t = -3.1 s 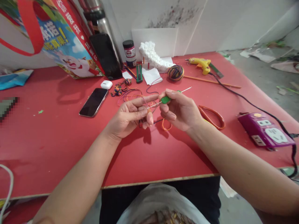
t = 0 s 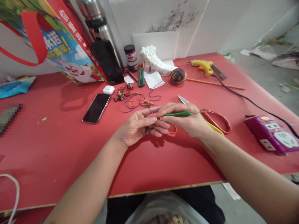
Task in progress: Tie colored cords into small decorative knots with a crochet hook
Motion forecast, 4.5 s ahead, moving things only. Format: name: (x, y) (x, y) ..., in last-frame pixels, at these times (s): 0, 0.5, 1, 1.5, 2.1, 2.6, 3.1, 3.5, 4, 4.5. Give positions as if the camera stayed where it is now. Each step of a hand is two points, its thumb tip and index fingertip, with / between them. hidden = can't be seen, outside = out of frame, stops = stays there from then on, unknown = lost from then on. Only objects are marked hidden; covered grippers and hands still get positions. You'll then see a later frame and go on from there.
green-handled crochet hook: (179, 114) (177, 115) (178, 112) (177, 111) (178, 112) (176, 113) (173, 110) (181, 116) (182, 114) (182, 111)
purple and orange cord: (156, 121) (155, 118) (155, 114) (154, 113) (154, 114) (155, 116) (155, 115) (158, 128) (157, 123) (156, 118)
left hand: (158, 119)/(166, 110) (157, 118)/(164, 108) (155, 117)/(162, 105) (156, 112)/(158, 104) (156, 114)/(160, 105) (155, 118)/(163, 101) (154, 119)/(164, 103) (155, 129)/(173, 111) (156, 123)/(167, 108) (156, 118)/(160, 105)
right hand: (160, 119)/(158, 117) (158, 119)/(156, 116) (161, 114)/(160, 111) (160, 111)/(161, 108) (161, 112)/(160, 109) (163, 108)/(160, 110) (169, 105)/(162, 109) (174, 116)/(171, 121) (173, 113)/(172, 117) (170, 109)/(171, 113)

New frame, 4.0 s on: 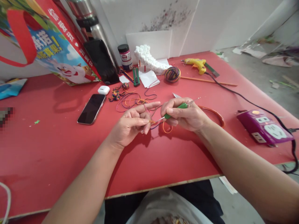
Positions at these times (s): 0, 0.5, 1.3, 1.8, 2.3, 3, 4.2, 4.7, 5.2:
green-handled crochet hook: (176, 110) (176, 108) (174, 109) (174, 109) (166, 120) (175, 113) (170, 117) (164, 121) (170, 118)
purple and orange cord: (152, 121) (151, 116) (150, 113) (149, 111) (147, 110) (146, 110) (148, 111) stops
left hand: (150, 121)/(161, 106) (150, 116)/(155, 103) (152, 111)/(153, 102) (151, 111)/(152, 100) (152, 111)/(152, 100) (148, 109)/(148, 97) (151, 110)/(149, 99) (152, 109)/(151, 100) (153, 112)/(155, 102)
right hand: (166, 109)/(166, 114) (164, 106)/(165, 110) (159, 108)/(160, 112) (158, 109)/(158, 110) (155, 119)/(145, 113) (160, 111)/(156, 110) (155, 117)/(148, 116) (156, 119)/(144, 113) (157, 117)/(151, 115)

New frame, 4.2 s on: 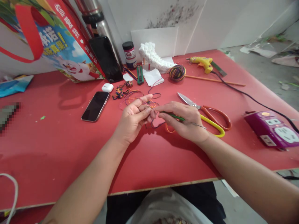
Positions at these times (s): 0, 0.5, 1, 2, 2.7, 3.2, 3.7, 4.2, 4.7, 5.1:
green-handled crochet hook: (175, 116) (168, 120) (175, 117) (185, 110) (182, 106) (180, 106) (178, 112) (178, 114) (178, 111) (178, 107)
purple and orange cord: (152, 110) (153, 109) (153, 110) (156, 120) (154, 110) (153, 108) (151, 108) (153, 108) stops
left hand: (156, 108)/(153, 97) (156, 108)/(156, 98) (158, 111)/(160, 101) (159, 122)/(166, 115) (159, 113)/(162, 106) (155, 110)/(153, 108) (152, 106)/(157, 107) (156, 107)/(158, 107) (155, 104)/(159, 107) (159, 107)/(159, 108)
right hand: (159, 116)/(152, 115) (160, 118)/(149, 112) (162, 115)/(155, 114) (168, 116)/(168, 117) (170, 106)/(168, 105) (168, 105)/(165, 103) (163, 112)/(157, 108) (163, 113)/(154, 110) (164, 111)/(158, 106) (165, 107)/(162, 103)

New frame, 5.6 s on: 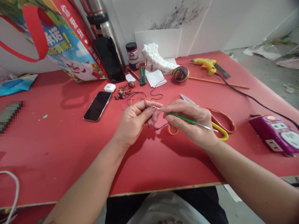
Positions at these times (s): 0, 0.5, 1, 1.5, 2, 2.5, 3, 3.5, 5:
green-handled crochet hook: (180, 118) (184, 110) (183, 111) (182, 111) (182, 113) (183, 113) (182, 119) (183, 115) (178, 120)
left hand: (162, 107)/(163, 107) (161, 106)/(160, 109) (160, 105)/(161, 109) (162, 104)/(164, 110) (168, 107)/(167, 112) (162, 103)/(161, 110) (160, 108)/(160, 110) (158, 108)/(159, 109) (159, 105)/(158, 109)
right hand: (165, 118)/(160, 112) (174, 107)/(166, 104) (170, 109)/(165, 105) (156, 113)/(160, 114) (157, 115)/(165, 118) (164, 111)/(163, 107) (164, 116)/(158, 111) (165, 113)/(160, 108) (165, 116)/(154, 111)

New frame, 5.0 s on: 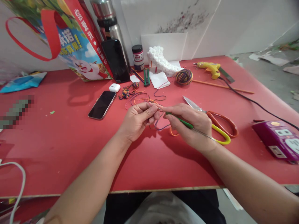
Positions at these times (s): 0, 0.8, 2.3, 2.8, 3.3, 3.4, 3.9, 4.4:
green-handled crochet hook: (180, 121) (180, 118) (176, 117) (180, 113) (179, 114) (179, 114) (169, 99) (173, 101)
purple and orange cord: (158, 108) (159, 109) (157, 109) (156, 107) (158, 108) (158, 108) (152, 109) (152, 110)
left hand: (162, 106)/(161, 110) (163, 107)/(161, 113) (162, 103)/(163, 111) (159, 100)/(162, 112) (163, 103)/(163, 112) (163, 105)/(163, 111) (152, 94)/(155, 105) (156, 97)/(159, 106)
right hand: (167, 117)/(158, 111) (167, 115)/(160, 109) (159, 121)/(164, 109) (168, 113)/(166, 108) (167, 114)/(164, 109) (165, 114)/(164, 108) (149, 120)/(153, 117) (146, 113)/(155, 118)

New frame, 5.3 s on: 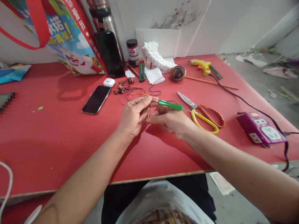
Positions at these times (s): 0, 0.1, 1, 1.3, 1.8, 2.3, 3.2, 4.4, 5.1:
green-handled crochet hook: (170, 105) (170, 107) (179, 115) (178, 114) (179, 111) (180, 109) (180, 108) (175, 113) (178, 109)
purple and orange cord: (150, 108) (150, 109) (158, 105) (159, 106) (158, 103) stops
left hand: (155, 95)/(158, 101) (156, 96)/(159, 101) (165, 103)/(164, 107) (164, 103)/(164, 107) (164, 104)/(166, 101) (162, 106)/(165, 103) (163, 104)/(163, 104) (161, 103)/(163, 103) (160, 103)/(161, 104)
right hand: (144, 121)/(148, 111) (145, 123)/(149, 114) (162, 116)/(164, 103) (163, 114)/(163, 105) (165, 109)/(164, 108) (168, 106)/(166, 107) (168, 104)/(167, 105) (164, 109)/(160, 105) (166, 106)/(162, 103)

